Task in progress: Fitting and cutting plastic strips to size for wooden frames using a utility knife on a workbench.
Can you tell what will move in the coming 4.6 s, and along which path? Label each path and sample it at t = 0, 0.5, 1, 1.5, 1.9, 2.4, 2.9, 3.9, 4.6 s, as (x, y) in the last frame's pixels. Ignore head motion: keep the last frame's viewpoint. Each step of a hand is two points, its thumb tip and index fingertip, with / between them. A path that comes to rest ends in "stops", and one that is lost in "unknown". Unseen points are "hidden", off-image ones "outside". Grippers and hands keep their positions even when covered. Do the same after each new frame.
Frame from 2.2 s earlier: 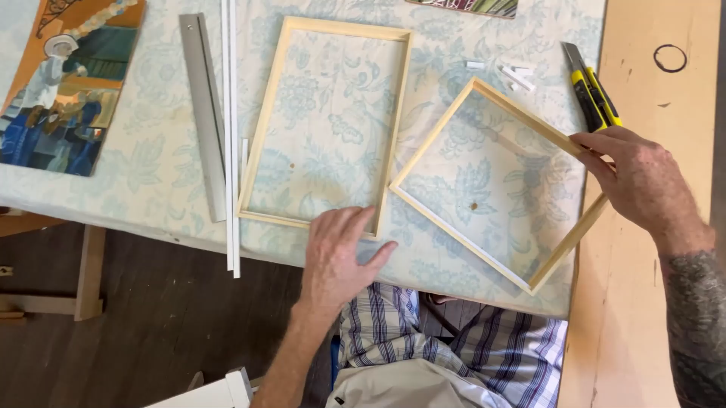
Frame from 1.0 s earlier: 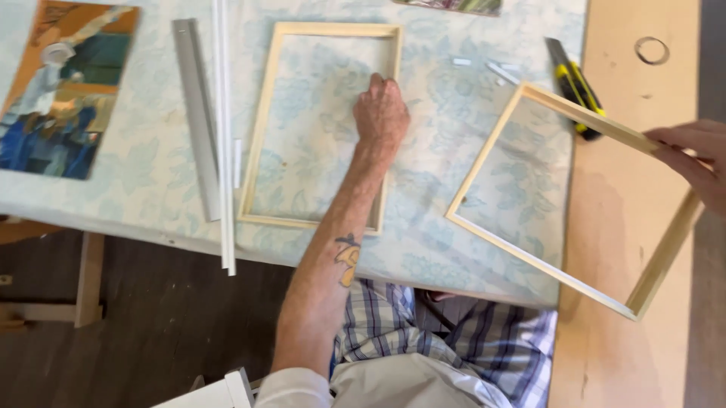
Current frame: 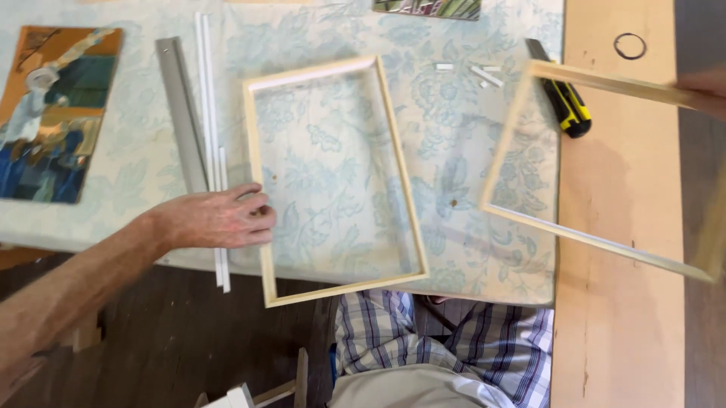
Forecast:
large rectangular wooden frame: (334, 181) (306, 169) (320, 165) stops
small wooden frame: (615, 170) (476, 168) (482, 130) (467, 106) stops
long white plastic strip: (209, 147) (209, 147) (209, 147) (208, 150) (214, 156) (300, 177) (401, 275) (385, 254) (386, 259)
left hand: (240, 214)/(258, 225) (224, 187)/(234, 194) (236, 198)/(259, 198) (221, 186)/(218, 178) (223, 201)/(211, 202) (250, 231)/(246, 226) (330, 276)/(329, 268) (265, 274)/(249, 250) (264, 270)/(251, 253)
right hand: (669, 97)/(652, 86) (512, 107)/(500, 102) (502, 70)/(495, 62) (442, 122)/(434, 109) (403, 184)/(392, 173) (397, 230)/(371, 197) (423, 291)/(408, 266) (451, 258)/(441, 244) (444, 270)/(431, 251)

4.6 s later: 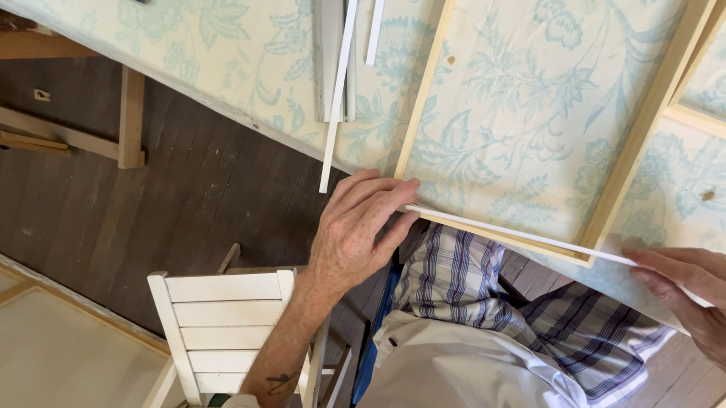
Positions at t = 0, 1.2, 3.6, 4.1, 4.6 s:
long white plastic strip: (590, 252) (572, 250) (697, 287) (685, 279) (672, 278)
left hand: (415, 208)/(416, 183) (419, 205)/(421, 200) (595, 259)/(597, 256) (585, 251)/(589, 250) (560, 252)/(584, 245)
right hand: (642, 283)/(630, 250) (597, 281)/(589, 246) unknown

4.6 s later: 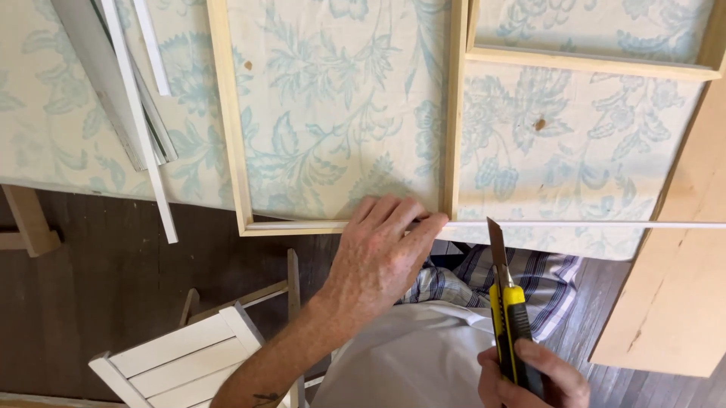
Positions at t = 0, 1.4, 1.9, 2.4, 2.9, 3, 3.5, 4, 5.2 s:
yellow and black utility knife: (509, 312) (462, 306) (463, 306) (461, 305) (457, 301) stops
long white plastic strip: (522, 224) (501, 225) (497, 225) (498, 225) (515, 223) (516, 223) (520, 222) (517, 225) (513, 223)
left hand: (426, 229)/(437, 219) (414, 215)/(432, 221) (412, 215)/(429, 222) (414, 215)/(431, 222) (427, 221)/(437, 221) (425, 222)/(438, 221) (424, 219)/(439, 224) (414, 218)/(437, 223) (423, 219)/(435, 224)
right hand: (478, 364)/(497, 362) (437, 349)/(446, 361) (438, 347)/(448, 359) (439, 350)/(449, 359) (430, 354)/(443, 328) (432, 346)/(448, 328) (434, 348)/(446, 339) (437, 349)/(455, 329) (433, 348)/(443, 345)

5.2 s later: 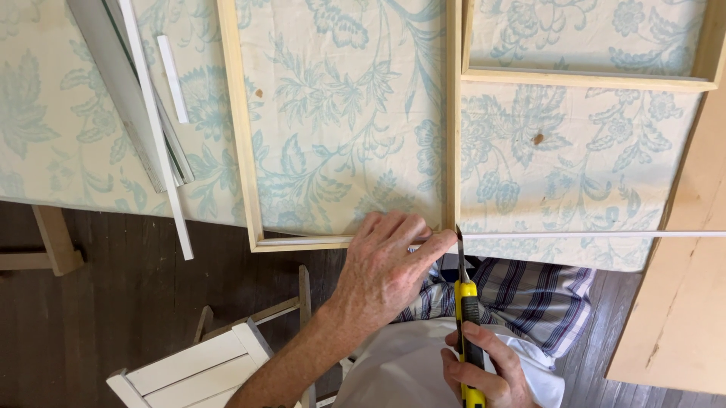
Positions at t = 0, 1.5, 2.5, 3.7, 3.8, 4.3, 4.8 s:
yellow and black utility knife: (467, 312) outside outside (725, 254) (722, 253) (711, 254) (708, 255)
long white plastic strip: (517, 235) outside outside outside outside outside outside
left hand: (430, 232)/(441, 237) (718, 201)/outside (722, 203)/outside (725, 202)/outside (725, 202)/outside (724, 201)/outside (682, 199)/outside
right hand: (444, 362)/(454, 358) (701, 322)/outside (711, 304)/outside (701, 304)/outside (703, 306)/outside (689, 308)/outside (686, 308)/outside

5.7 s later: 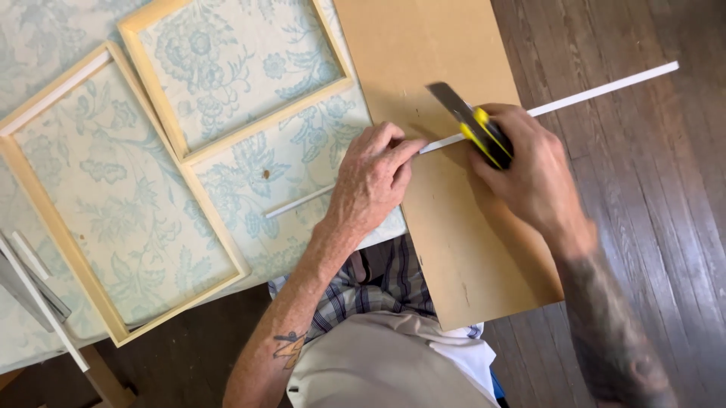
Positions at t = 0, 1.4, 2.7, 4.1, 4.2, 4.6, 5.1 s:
yellow and black utility knife: (479, 129) (249, 243) (237, 266) (239, 285) (230, 285) (257, 274) (242, 277)
long white plastic strip: (544, 109) hidden (505, 115) stops
short white plastic strip: hidden (193, 291) (187, 300) (187, 304) (182, 305) (169, 319) (166, 314)
left hand: (403, 160)/(421, 142) (178, 306)/(169, 297) (176, 304)/(167, 301) (169, 310)/(167, 307) (169, 316)/(162, 308) (107, 346)/(76, 336) (114, 337)/(113, 334)
right hand: (479, 159)/(487, 129) (237, 271)/(241, 256) (233, 286)/(231, 265) (242, 297)/(223, 278) (230, 300)/(214, 279) (253, 289)/(248, 266) (240, 289)/(226, 268)

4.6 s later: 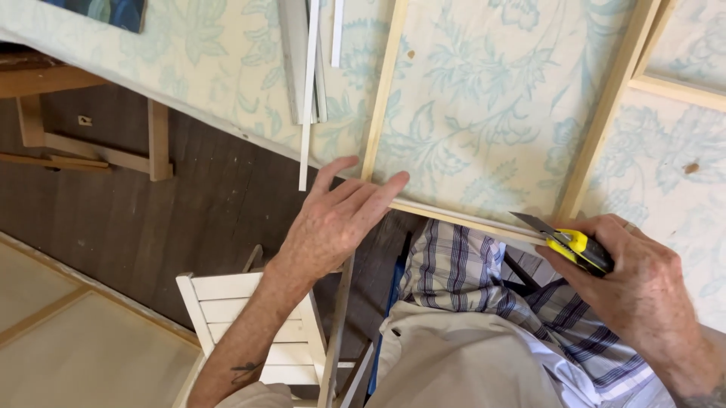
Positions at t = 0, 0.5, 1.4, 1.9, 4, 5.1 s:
large rectangular wooden frame: (505, 68) (505, 68) (512, 55) outside outside outside
small wooden frame: (690, 45) (690, 45) (690, 45) (690, 45) outside outside
yellow and black utility knife: (572, 246) (575, 243) (553, 226) outside hidden (718, 269)
long white plastic strip: outside outside outside outside outside (660, 240)
short white plastic strip: (454, 216) (455, 209) (470, 201) (440, 148) (422, 127) (422, 127)
left hand: (369, 189)/(401, 173) (384, 186)/(399, 187) (424, 194)/(453, 188) (400, 154)/(420, 134) (538, 177)/(574, 177) (565, 193)/(608, 130)
right hand: (545, 253)/(564, 228) (550, 249)/(555, 218) (543, 237)/(552, 209) outside outside (699, 275)/(700, 241)

